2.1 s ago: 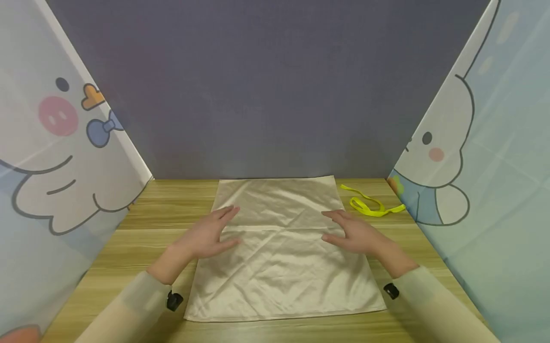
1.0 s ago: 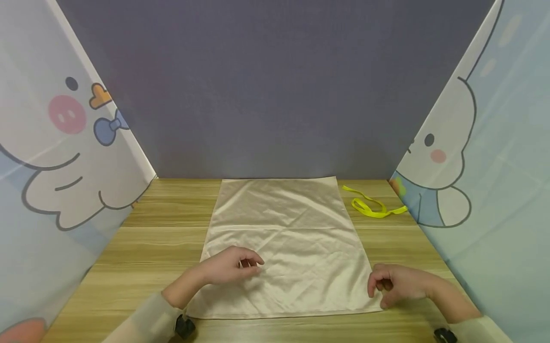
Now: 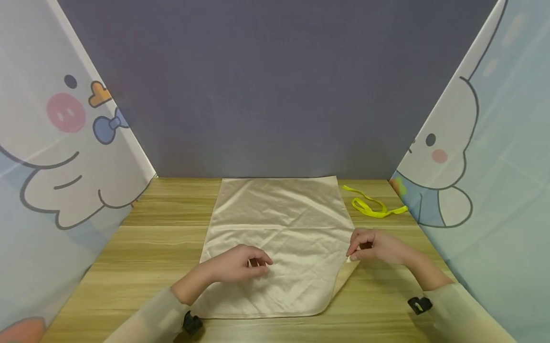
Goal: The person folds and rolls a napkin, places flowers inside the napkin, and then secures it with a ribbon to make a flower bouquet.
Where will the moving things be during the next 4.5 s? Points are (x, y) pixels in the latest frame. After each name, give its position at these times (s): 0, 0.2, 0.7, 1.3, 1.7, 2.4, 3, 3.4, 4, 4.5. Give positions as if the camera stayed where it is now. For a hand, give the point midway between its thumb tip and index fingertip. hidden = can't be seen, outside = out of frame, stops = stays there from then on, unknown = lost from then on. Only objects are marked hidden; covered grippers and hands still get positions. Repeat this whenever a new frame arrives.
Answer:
beige satin napkin: (282, 240) (280, 240) (277, 238) (273, 237) (271, 236) (253, 217) (244, 215) (241, 220) stops
left hand: (267, 274) (271, 276) (285, 286) (277, 285) (260, 266) (222, 227) (210, 222) (206, 226) stops
right hand: (354, 263) (350, 251) (341, 228) (327, 207) (313, 189) (262, 154) (238, 153) (240, 185) (242, 208) (240, 209)

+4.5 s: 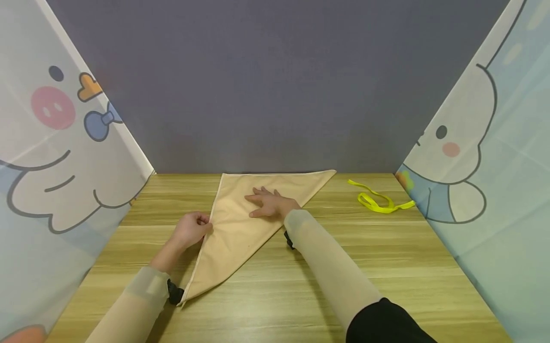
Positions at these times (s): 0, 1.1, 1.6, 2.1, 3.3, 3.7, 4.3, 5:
left hand: (206, 228) (208, 232) (207, 239) (201, 264) (200, 282) (201, 280) (232, 230) (238, 239)

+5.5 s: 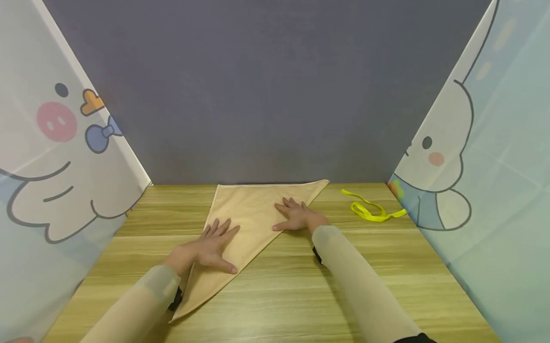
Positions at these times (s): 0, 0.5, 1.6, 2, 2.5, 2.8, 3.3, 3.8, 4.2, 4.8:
beige satin napkin: (242, 227) (242, 227) (242, 227) (242, 227) (242, 227) (243, 225) (249, 226) (259, 227) (262, 227) (267, 228)
right hand: (271, 218) (240, 244) (262, 227) (275, 217) (288, 206) (293, 204) (299, 204) (308, 204) unknown

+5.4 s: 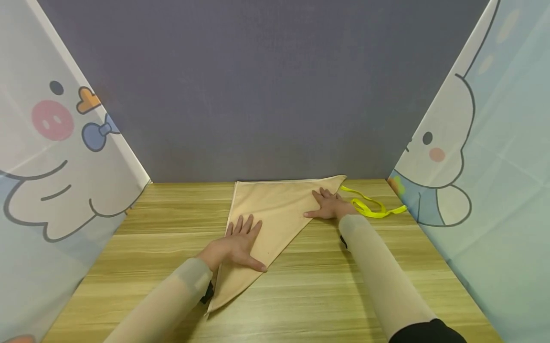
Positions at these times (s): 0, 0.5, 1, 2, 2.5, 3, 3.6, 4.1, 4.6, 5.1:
left hand: (262, 248) (261, 248) (243, 240) (219, 282) (217, 280) (214, 278) (216, 282) (216, 283) (216, 292) (214, 299)
right hand: (309, 204) (310, 203) (285, 211) (226, 302) (224, 311) (225, 301) (228, 300) stops

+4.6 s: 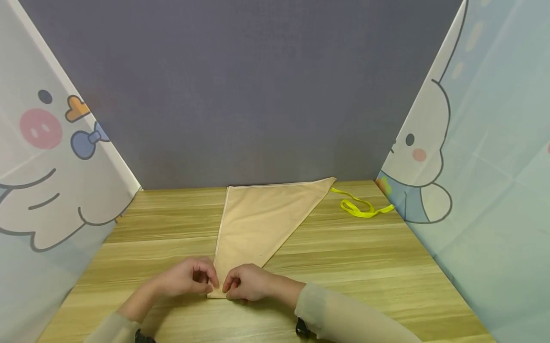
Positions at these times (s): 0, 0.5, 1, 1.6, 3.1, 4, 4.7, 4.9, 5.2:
left hand: (209, 295) (207, 302) (207, 294) (213, 284) (216, 280) (219, 277) (219, 276) (220, 273) (221, 270)
right hand: (223, 305) (223, 306) (223, 303) (224, 298) (229, 295) (230, 293) (233, 292) (234, 290) (234, 286)

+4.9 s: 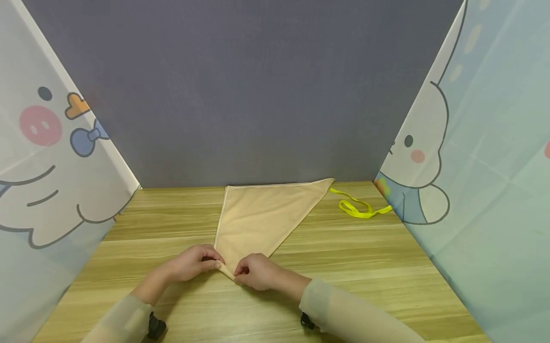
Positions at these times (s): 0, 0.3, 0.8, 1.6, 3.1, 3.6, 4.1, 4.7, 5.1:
left hand: (218, 271) (219, 269) (221, 272) (218, 283) (223, 271) (224, 273) (226, 276) (229, 280) (231, 275)
right hand: (232, 289) (232, 285) (232, 288) (231, 301) (237, 287) (236, 288) (236, 292) (240, 297) (244, 289)

